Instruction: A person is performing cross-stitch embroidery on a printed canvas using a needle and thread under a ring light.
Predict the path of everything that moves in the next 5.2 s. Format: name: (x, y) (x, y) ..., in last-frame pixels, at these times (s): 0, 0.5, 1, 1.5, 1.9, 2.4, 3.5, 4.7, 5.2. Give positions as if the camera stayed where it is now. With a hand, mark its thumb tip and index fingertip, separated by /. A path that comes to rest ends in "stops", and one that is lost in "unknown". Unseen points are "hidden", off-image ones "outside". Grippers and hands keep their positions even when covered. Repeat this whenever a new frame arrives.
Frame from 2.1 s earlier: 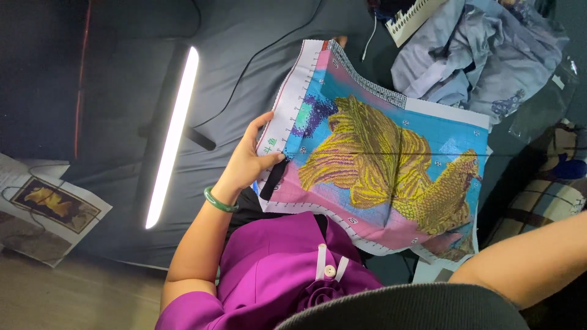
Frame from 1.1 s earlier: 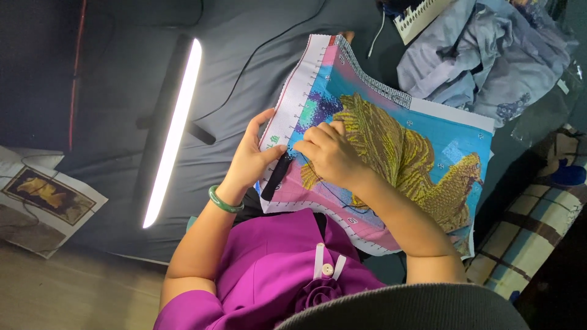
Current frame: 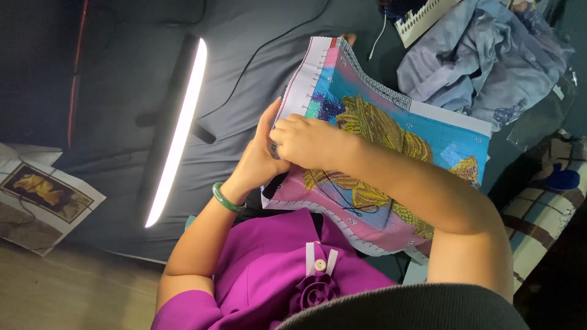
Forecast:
printed goldfish cross-stitch canvas: (380, 142) (377, 162) (374, 165) (377, 166) (373, 158) (372, 158) (384, 152) (383, 167) (382, 165)
needle with black thread: (281, 158) (296, 153) (310, 160) (309, 154) (303, 141) (302, 138) (295, 147) (298, 159) (384, 224)
left hand: (287, 165)/(278, 104) (297, 151)/(279, 94) (303, 175)/(283, 158) (303, 148)/(295, 135) (305, 147)/(299, 148) (302, 152)/(297, 151) (297, 136)/(296, 144) (298, 145)/(295, 146) (291, 141)/(287, 143)
right hand: (282, 144)/(292, 149) (292, 138)/(301, 146) (289, 139)/(295, 148) (296, 131)/(301, 141) (299, 124)/(303, 138) (299, 126)/(303, 137) (309, 143)/(295, 156) (308, 162)/(301, 166) (436, 248)/(447, 245)

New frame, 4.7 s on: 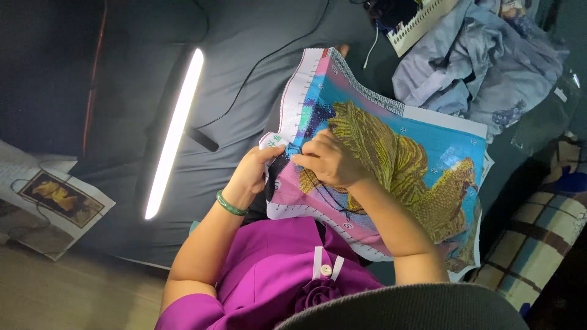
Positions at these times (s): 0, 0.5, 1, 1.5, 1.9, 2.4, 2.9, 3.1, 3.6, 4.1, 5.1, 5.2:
needle with black thread: (292, 154) (375, 215) (402, 238) (324, 199) (286, 160) (283, 165) stops
left hand: (293, 144)/(291, 145) (287, 140)/(283, 142) (291, 140)/(288, 145) (289, 139)/(286, 141) (284, 143)/(280, 145) (279, 147)/(276, 149) (282, 149)/(278, 150) (281, 152)/(277, 152) (281, 150)/(277, 150) (289, 151)/(282, 154) stops
right hand: (301, 157)/(294, 162) (426, 238)/(435, 232) outside (339, 190)/(341, 192) (293, 161)/(290, 160) (284, 167)/(283, 169) (283, 167)/(280, 170) (281, 167)/(280, 170) (283, 165)/(280, 168) (282, 165)/(280, 165) (286, 167)/(283, 168) (287, 168)/(284, 168)

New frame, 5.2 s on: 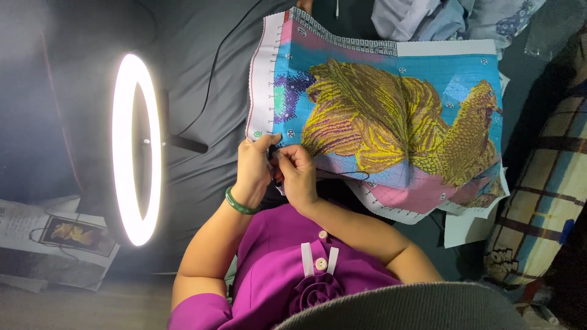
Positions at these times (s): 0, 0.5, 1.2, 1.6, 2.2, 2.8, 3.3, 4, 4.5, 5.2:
needle with black thread: (277, 151) (278, 150) (281, 148) (281, 146) (281, 145) (282, 147) (284, 145) (284, 144) (284, 143) (293, 140)
left hand: (279, 138)/(271, 140) (279, 137)/(272, 140) (280, 135)/(273, 138) (280, 136)/(273, 137) (281, 135)/(274, 137) (284, 135)/(276, 137) (281, 137)/(274, 137) (282, 133)/(273, 133) (283, 133)/(274, 131) (281, 127)/(270, 121)
right hand: (278, 154)/(275, 155) (279, 155)/(278, 157) (281, 152)/(279, 153) (280, 150)/(279, 154) (281, 150)/(280, 152) (283, 150)/(281, 154) (287, 149)/(285, 151) (287, 148)/(285, 149) (287, 146)/(285, 149) (293, 159)/(306, 140)

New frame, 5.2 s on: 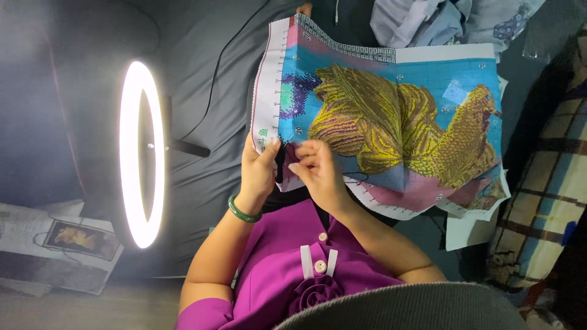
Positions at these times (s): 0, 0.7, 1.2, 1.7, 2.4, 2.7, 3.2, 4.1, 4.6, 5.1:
printed goldfish cross-stitch canvas: (382, 123) (375, 124) (368, 123) (372, 123) (369, 123) (369, 124) (365, 125) stops
needle with black thread: (293, 144) (293, 137) (540, 52) (418, 162) (278, 155) (278, 155) (289, 141) (282, 144) (276, 149) (288, 145)
left hand: (280, 131)/(270, 126) (276, 137)/(268, 127) (268, 142)/(262, 119) (272, 136)/(261, 120) (268, 138)/(259, 125) (269, 139)/(261, 127) (277, 145)/(263, 130) (286, 151)/(266, 134) stops
right hand: (292, 162)/(306, 144) (296, 123)/(300, 132) outside (576, 68)/(585, 54) (282, 157)/(285, 155) (283, 156)/(284, 156) (303, 144)/(295, 144) (292, 138)/(288, 146) (284, 137)/(292, 149) (283, 135)/(291, 142)

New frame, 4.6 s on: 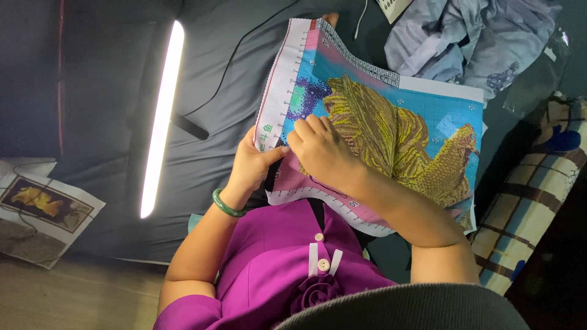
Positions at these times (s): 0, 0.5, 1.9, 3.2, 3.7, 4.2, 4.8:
needle with black thread: (288, 144) (296, 143) (298, 139) (287, 137) (422, 189) (501, 174) (285, 149)
left hand: (293, 148)/(278, 128) (295, 149)/(280, 127) (298, 146)/(282, 123) (275, 134)/(271, 129) (268, 134)/(268, 121) (273, 142)/(268, 128) (285, 156)/(276, 150)
right hand: (298, 134)/(303, 147) (294, 132)/(300, 140) (297, 128)/(302, 139) (285, 145)/(289, 149) (582, 294)/(549, 268) (528, 164)/(537, 155) (297, 148)/(291, 155)

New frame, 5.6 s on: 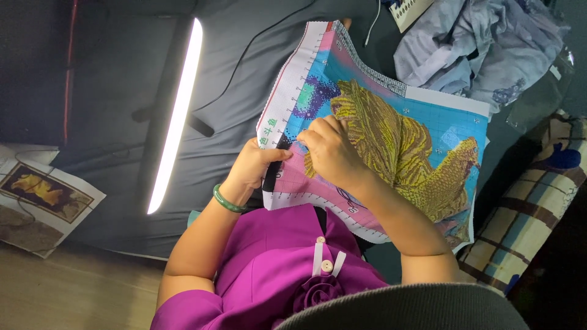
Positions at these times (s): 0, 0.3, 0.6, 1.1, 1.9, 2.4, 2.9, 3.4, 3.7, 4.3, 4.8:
needle with black thread: (295, 141) (295, 141) (295, 139) (298, 144) (292, 146) (454, 220) (513, 202) (294, 156) stops
left hand: (292, 155)/(285, 148) (292, 155)/(285, 148) (295, 144)/(286, 143) (297, 143)/(292, 143) (296, 147)/(292, 144) (278, 152)/(283, 146) (283, 156)/(285, 145) (290, 152)/(286, 147) (291, 152)/(288, 148) (287, 155)/(283, 152) (286, 153)/(283, 149)
right hand: (306, 137)/(302, 142) (307, 137)/(302, 144) (303, 132)/(304, 142) (300, 136)/(304, 144) (295, 151)/(294, 145) (537, 285)/(496, 259) (533, 187)/(539, 183) (298, 159)/(296, 157) stops

